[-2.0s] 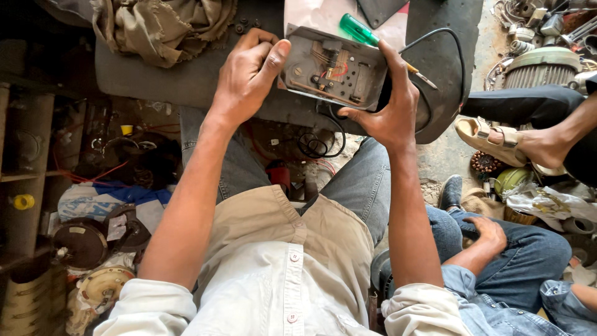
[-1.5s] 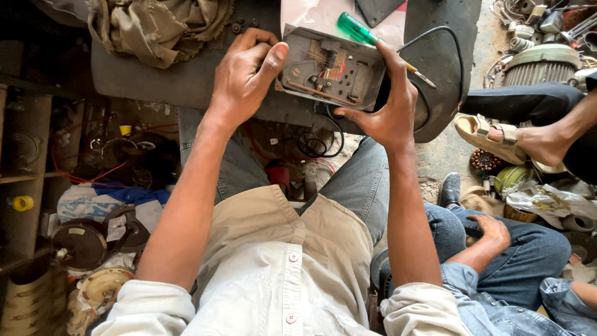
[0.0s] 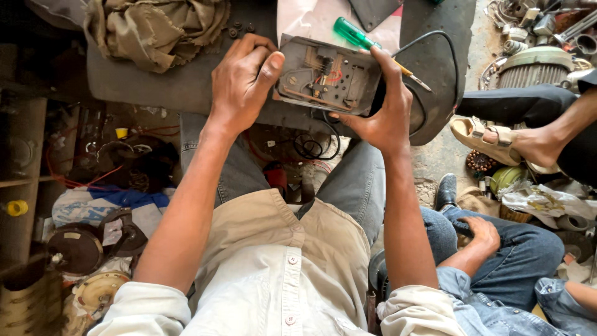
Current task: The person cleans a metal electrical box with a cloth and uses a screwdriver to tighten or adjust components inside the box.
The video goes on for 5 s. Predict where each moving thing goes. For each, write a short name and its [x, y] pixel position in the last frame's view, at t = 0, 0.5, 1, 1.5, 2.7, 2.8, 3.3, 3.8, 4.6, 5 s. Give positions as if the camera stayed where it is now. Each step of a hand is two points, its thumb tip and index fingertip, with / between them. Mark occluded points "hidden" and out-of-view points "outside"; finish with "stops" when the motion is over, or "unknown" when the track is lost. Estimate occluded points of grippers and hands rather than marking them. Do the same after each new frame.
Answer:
open metal electrical box: [327, 75] [328, 73] [329, 74] [327, 79] [334, 65] [335, 67] [336, 79] [339, 73] stops
left hand: [278, 58]/[273, 66] [276, 56]/[272, 65] [280, 59]/[273, 64] [281, 65]/[274, 73] [280, 71]/[273, 72] [278, 70]/[273, 72] [279, 70]/[275, 64] [283, 67]/[279, 65] stops
right hand: [328, 112]/[376, 50] [329, 112]/[376, 48] [329, 114]/[376, 45] [329, 115]/[377, 48] [349, 109]/[391, 47] [342, 111]/[389, 47] [332, 121]/[390, 74] [331, 113]/[360, 78] stops

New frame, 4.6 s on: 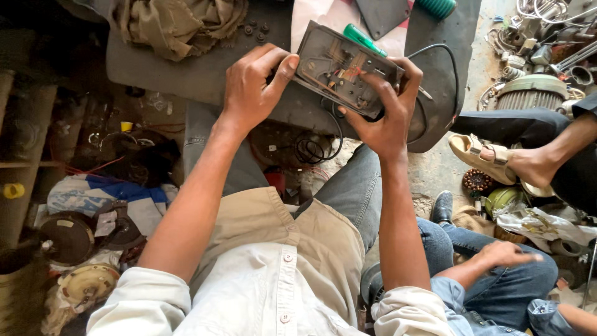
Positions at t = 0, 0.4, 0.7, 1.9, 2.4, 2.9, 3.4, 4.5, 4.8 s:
left hand: [294, 59]/[291, 60] [295, 59]/[290, 61] [291, 57]/[286, 62] [286, 53]/[285, 62] [294, 45]/[290, 45] [304, 62]/[277, 38] [303, 64]/[279, 47] [302, 59]/[278, 40] [302, 61]/[282, 48]
right hand: [339, 108]/[363, 76] [338, 108]/[364, 75] [336, 107]/[383, 71] [342, 104]/[404, 61] [338, 114]/[401, 66] [339, 116]/[401, 65] [337, 115]/[399, 66] [337, 121]/[396, 66] [337, 121]/[396, 67]

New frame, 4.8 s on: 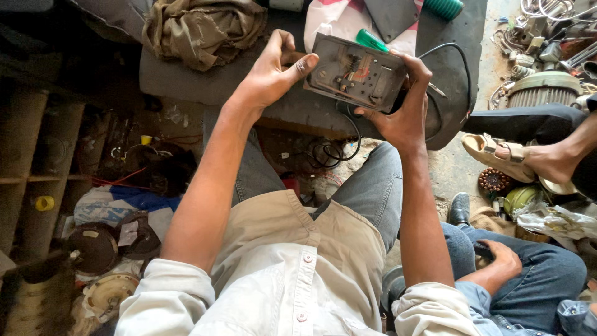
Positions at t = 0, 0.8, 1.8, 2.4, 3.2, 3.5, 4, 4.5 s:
left hand: [315, 60]/[295, 52] [314, 53]/[292, 52] [315, 50]/[294, 50] [315, 57]/[283, 45] [316, 57]/[289, 52] [314, 57]/[284, 47] [317, 61]/[290, 60] [315, 58]/[289, 58]

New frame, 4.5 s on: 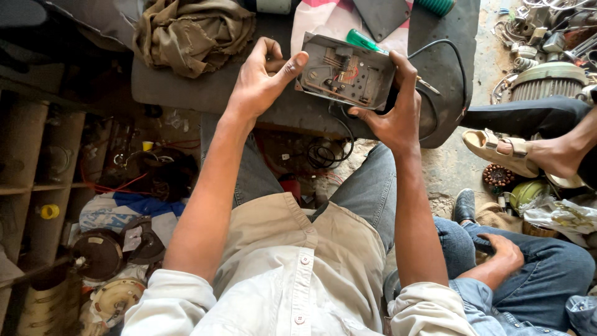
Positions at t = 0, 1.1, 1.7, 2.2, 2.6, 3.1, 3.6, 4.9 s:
left hand: [305, 60]/[280, 60] [303, 73]/[271, 68] [304, 65]/[281, 72] [303, 64]/[279, 66] [304, 69]/[283, 73] stops

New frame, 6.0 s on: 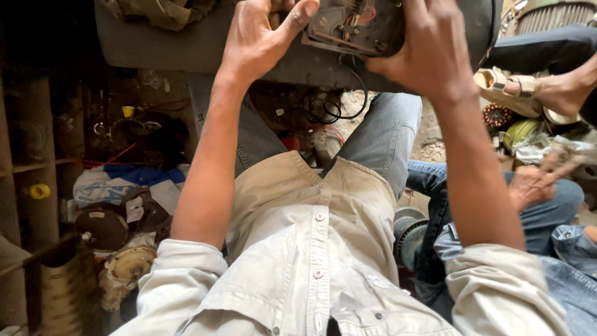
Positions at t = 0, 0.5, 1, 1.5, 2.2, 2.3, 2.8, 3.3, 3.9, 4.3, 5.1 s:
left hand: [312, 10]/[291, 18] [303, 14]/[289, 9] [300, 7]/[291, 9] [325, 24]/[301, 5] [324, 20]/[298, 12] [324, 19]/[298, 2] [290, 19]/[297, 20] [295, 13]/[287, 25] [299, 25]/[280, 1] [294, 25]/[270, 13] [299, 28]/[276, 21]
right hand: [375, 62]/outside [367, 58]/outside [366, 57]/[408, 1] [372, 57]/[410, 5] [374, 59]/[408, 6] [375, 58]/[409, 7] [374, 56]/[406, 4] [364, 54]/[402, 2] [360, 51]/[402, 1] [363, 56]/[399, 2] [363, 55]/[397, 2]

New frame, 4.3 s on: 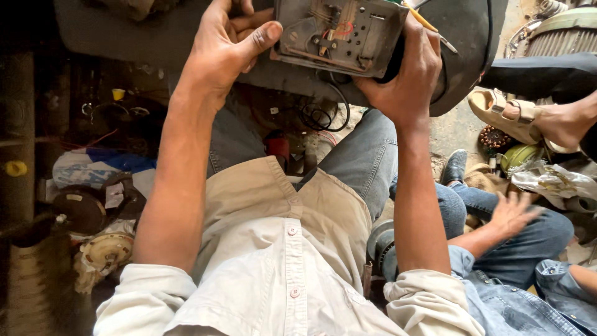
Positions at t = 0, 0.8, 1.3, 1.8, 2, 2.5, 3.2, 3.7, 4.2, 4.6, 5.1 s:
open metal electrical box: [339, 35] [341, 32] [342, 32] [357, 32] [360, 34] [352, 22] [357, 15] [348, 1] [362, 7] [349, 5] [359, 7]
crumpled khaki cloth: [129, 7] [129, 7] [129, 7] [129, 7] outside outside [497, 32] [377, 14] outside outside outside
left hand: [277, 30]/[254, 11] [281, 34]/[260, 22] [280, 26]/[269, 18] outside outside outside [353, 80]/outside [359, 58]/outside [360, 63]/outside [360, 54]/outside [366, 59]/outside
right hand: [354, 68]/[397, 16] [354, 67]/[394, 16] [356, 68]/[398, 11] [361, 75]/outside [362, 77]/[423, 1] [364, 71]/outside [444, 81]/[525, 16] [392, 78]/[395, 22] [448, 37]/outside [410, 44]/[409, 25] [464, 46]/outside

